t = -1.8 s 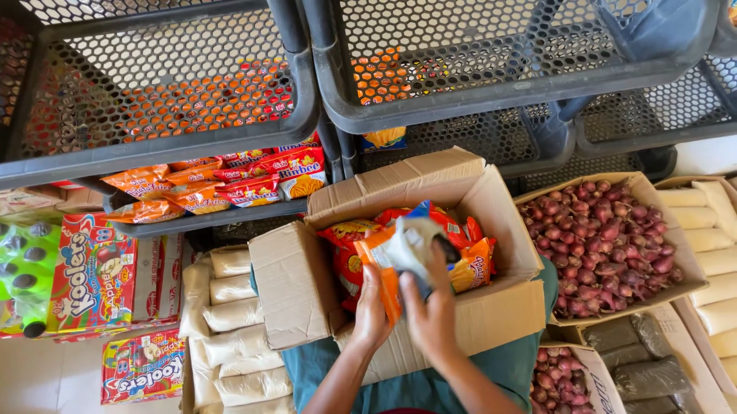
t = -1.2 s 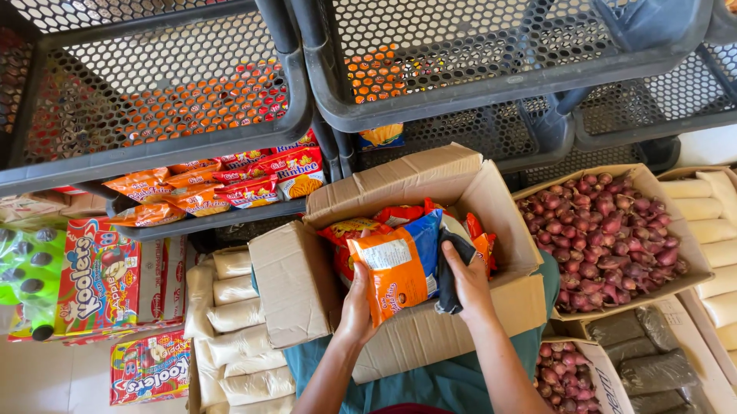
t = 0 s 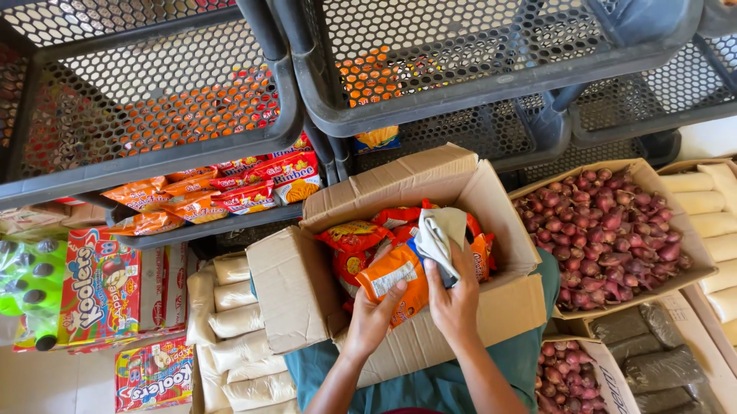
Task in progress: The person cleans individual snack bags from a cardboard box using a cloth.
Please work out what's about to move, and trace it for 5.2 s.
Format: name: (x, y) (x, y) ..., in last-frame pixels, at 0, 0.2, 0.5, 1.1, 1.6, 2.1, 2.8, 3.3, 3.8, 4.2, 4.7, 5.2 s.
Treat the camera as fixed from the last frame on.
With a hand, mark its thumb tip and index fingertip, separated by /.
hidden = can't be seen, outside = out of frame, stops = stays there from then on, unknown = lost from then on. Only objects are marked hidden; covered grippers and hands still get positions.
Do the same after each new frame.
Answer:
white and dark cloth: (441, 239) (453, 236) (449, 235) (470, 238) (459, 251) (471, 249) (432, 278) (487, 248) (480, 234) (420, 286) (480, 230) (454, 236)
orange and blue Potato Fries bag: (397, 279) (404, 280) (403, 281) (415, 276) (423, 281) (429, 284) (391, 273) (430, 283) (437, 284) (424, 247) (417, 266) (439, 276)
left hand: (402, 283)/(391, 251) (399, 285)/(390, 254) (402, 286)/(395, 255) (386, 288)/(333, 244) (443, 272)/(423, 243) (427, 260)/(424, 246) (389, 246)/(383, 243) (410, 273)/(406, 253) (428, 293)/(428, 254) (403, 278)/(419, 273) (396, 275)/(410, 247) (434, 314)/(461, 304)
right hand: (432, 261)/(446, 238) (446, 249)/(440, 241) (441, 251)/(441, 234) (465, 241)/(469, 227) (456, 264)/(463, 242) (469, 258)/(473, 240) (433, 299)/(442, 267) (481, 259)/(490, 238) (472, 243)/(478, 230) (406, 308)/(429, 281) (475, 237)/(494, 229) (485, 235)/(456, 241)

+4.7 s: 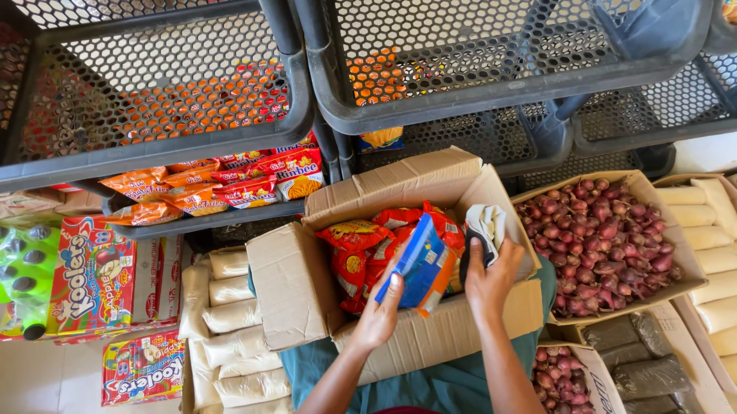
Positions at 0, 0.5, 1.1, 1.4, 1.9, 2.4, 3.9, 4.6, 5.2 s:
white and dark cloth: (484, 231) (457, 236) (461, 255) (461, 255) (461, 255) (461, 255) (422, 243) (435, 254) (474, 256)
orange and blue Potato Fries bag: (420, 265) (441, 276) (433, 239) (427, 171) (396, 152) (390, 157) (384, 145) stops
left hand: (398, 273)/(412, 247) (434, 313)/(462, 305) (408, 291)/(437, 285) (409, 217)/(383, 167) (396, 167)/(383, 152) (378, 154)/(375, 143) (395, 225)/(411, 219) (404, 229)/(434, 234) (442, 243)/(441, 230)
right hand: (476, 239)/(494, 231) (485, 237)/(455, 243) (461, 210)/(454, 199) (456, 172)/(455, 158) (427, 146)/(415, 137) (411, 137)/(409, 126) (467, 248)/(453, 233) (462, 240)/(444, 241) (502, 242)/(482, 238)

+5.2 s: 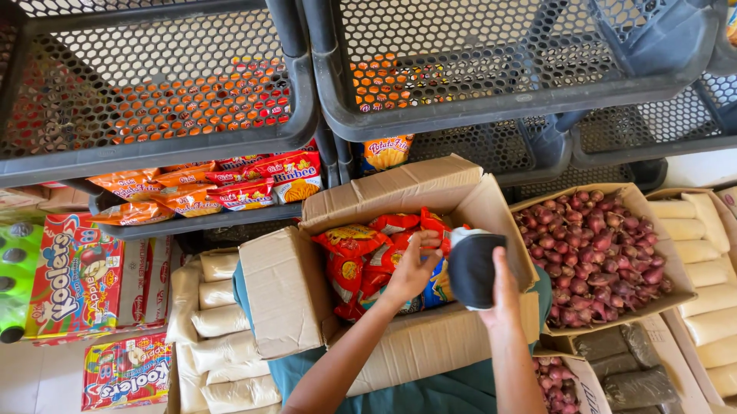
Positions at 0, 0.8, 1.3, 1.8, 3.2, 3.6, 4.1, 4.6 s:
white and dark cloth: (476, 267) (500, 268) (430, 260) (420, 263) (407, 229) (409, 244) (423, 243) (440, 234)
orange and blue Potato Fries bag: (439, 279) (447, 266) (416, 239) (416, 238) (387, 257) (395, 265) (404, 278) (411, 276)
left hand: (441, 250)/(440, 237) (455, 270)/(441, 242) (407, 240)/(411, 223) (389, 249)/(399, 228) (370, 253)/(384, 256) (381, 247)/(397, 232) (389, 252)/(410, 259) (389, 257)/(411, 252)
right hand: (501, 251)/(481, 246) (519, 256)/(512, 246) (410, 284)/(428, 259) (404, 284)/(422, 259) (392, 239)/(407, 222) (394, 255)/(406, 237) (407, 254)/(416, 236) (422, 243)/(435, 228)

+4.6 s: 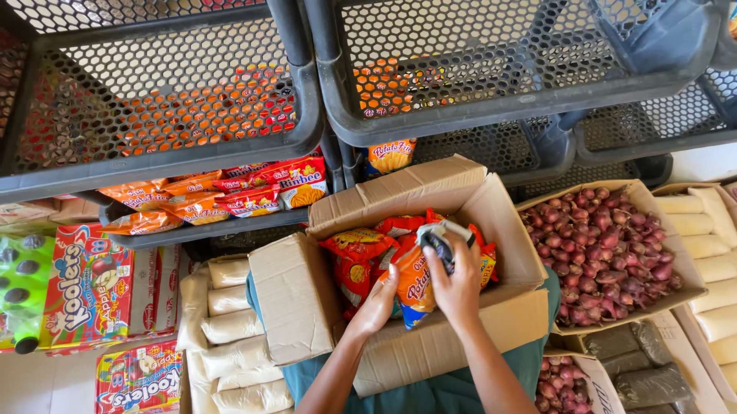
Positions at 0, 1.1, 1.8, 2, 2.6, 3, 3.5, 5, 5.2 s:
white and dark cloth: (443, 241) (411, 263) (456, 249) (458, 249) (435, 259) (422, 256) (413, 271) (463, 239) (474, 242)
orange and blue Potato Fries bag: (415, 284) (412, 312) (425, 290) (425, 291) (430, 301) (428, 307) (436, 248) (428, 289) (434, 290)
left hand: (392, 265)/(414, 259) (385, 251)/(415, 250) (394, 267)/(429, 257) (399, 267)/(429, 259) (421, 294)/(429, 265) (414, 297)/(423, 288) (398, 276)/(414, 260) (410, 303)/(408, 267) (407, 303)/(407, 266)
right hand: (425, 251)/(438, 235) (401, 276)/(412, 255) (454, 251)/(456, 229) (455, 255)/(456, 226) (440, 274)/(438, 243) (424, 276)/(416, 245) (393, 289)/(407, 262) (459, 248)/(462, 234) (469, 242)/(469, 227)

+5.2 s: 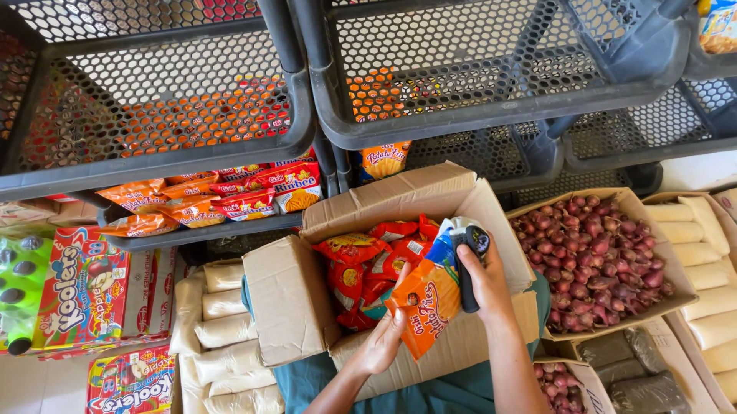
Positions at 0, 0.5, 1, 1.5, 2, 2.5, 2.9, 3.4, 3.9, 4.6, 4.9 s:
white and dark cloth: (469, 247) (490, 249) (405, 279) (466, 251) (499, 255) (445, 250) (453, 251) (478, 259) (468, 270) (447, 294) (445, 296)
orange and blue Potato Fries bag: (430, 294) (429, 283) (460, 274) (431, 302) (415, 280) (408, 280) (415, 285) (428, 293) (428, 301) (424, 324) (420, 325)
left hand: (403, 306)/(403, 271) (399, 283)/(413, 285) (395, 296)/(410, 307) (413, 305)/(433, 287) (360, 275)/(386, 251) (370, 278)/(394, 253) (368, 282)/(397, 260) (372, 292)/(394, 279) (416, 273)/(421, 273) (422, 293)/(424, 287) (421, 298)/(422, 294)
right hand: (464, 247)/(464, 233) (479, 246)/(493, 231) (399, 290)/(414, 265) (453, 250)/(470, 238) (494, 261)/(496, 244) (434, 258)/(449, 234) (447, 254)/(453, 232) (472, 249)/(472, 242) (451, 278)/(466, 262) (448, 306)/(447, 271) (441, 306)/(445, 274)

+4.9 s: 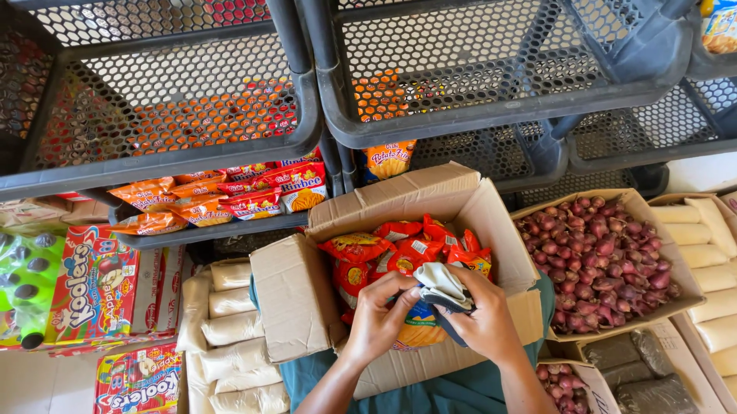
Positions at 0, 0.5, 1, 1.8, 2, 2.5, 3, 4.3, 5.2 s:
white and dark cloth: (443, 291) (465, 292) (455, 288) (443, 289) (437, 273) (440, 267) (461, 257) (512, 245) (472, 275)
orange and blue Potato Fries bag: (419, 320) (418, 315) (412, 314) (431, 330) (428, 320) (409, 295) (426, 297) (457, 305) (422, 280)
left hand: (420, 293)/(421, 288) (408, 281)/(410, 282) (396, 284)/(401, 285) (429, 328)/(438, 290) (425, 307)/(430, 305) (412, 286)/(425, 275) (432, 301)/(430, 257) (390, 292)/(390, 254) (427, 295)/(415, 261)
right hand: (440, 301)/(443, 268) (463, 306)/(463, 269) (448, 300)/(454, 265) (469, 297)/(442, 266) (457, 290)/(434, 260) (422, 282)/(438, 252) (447, 267)/(462, 244) (505, 265)/(499, 232) (455, 296)/(470, 260)

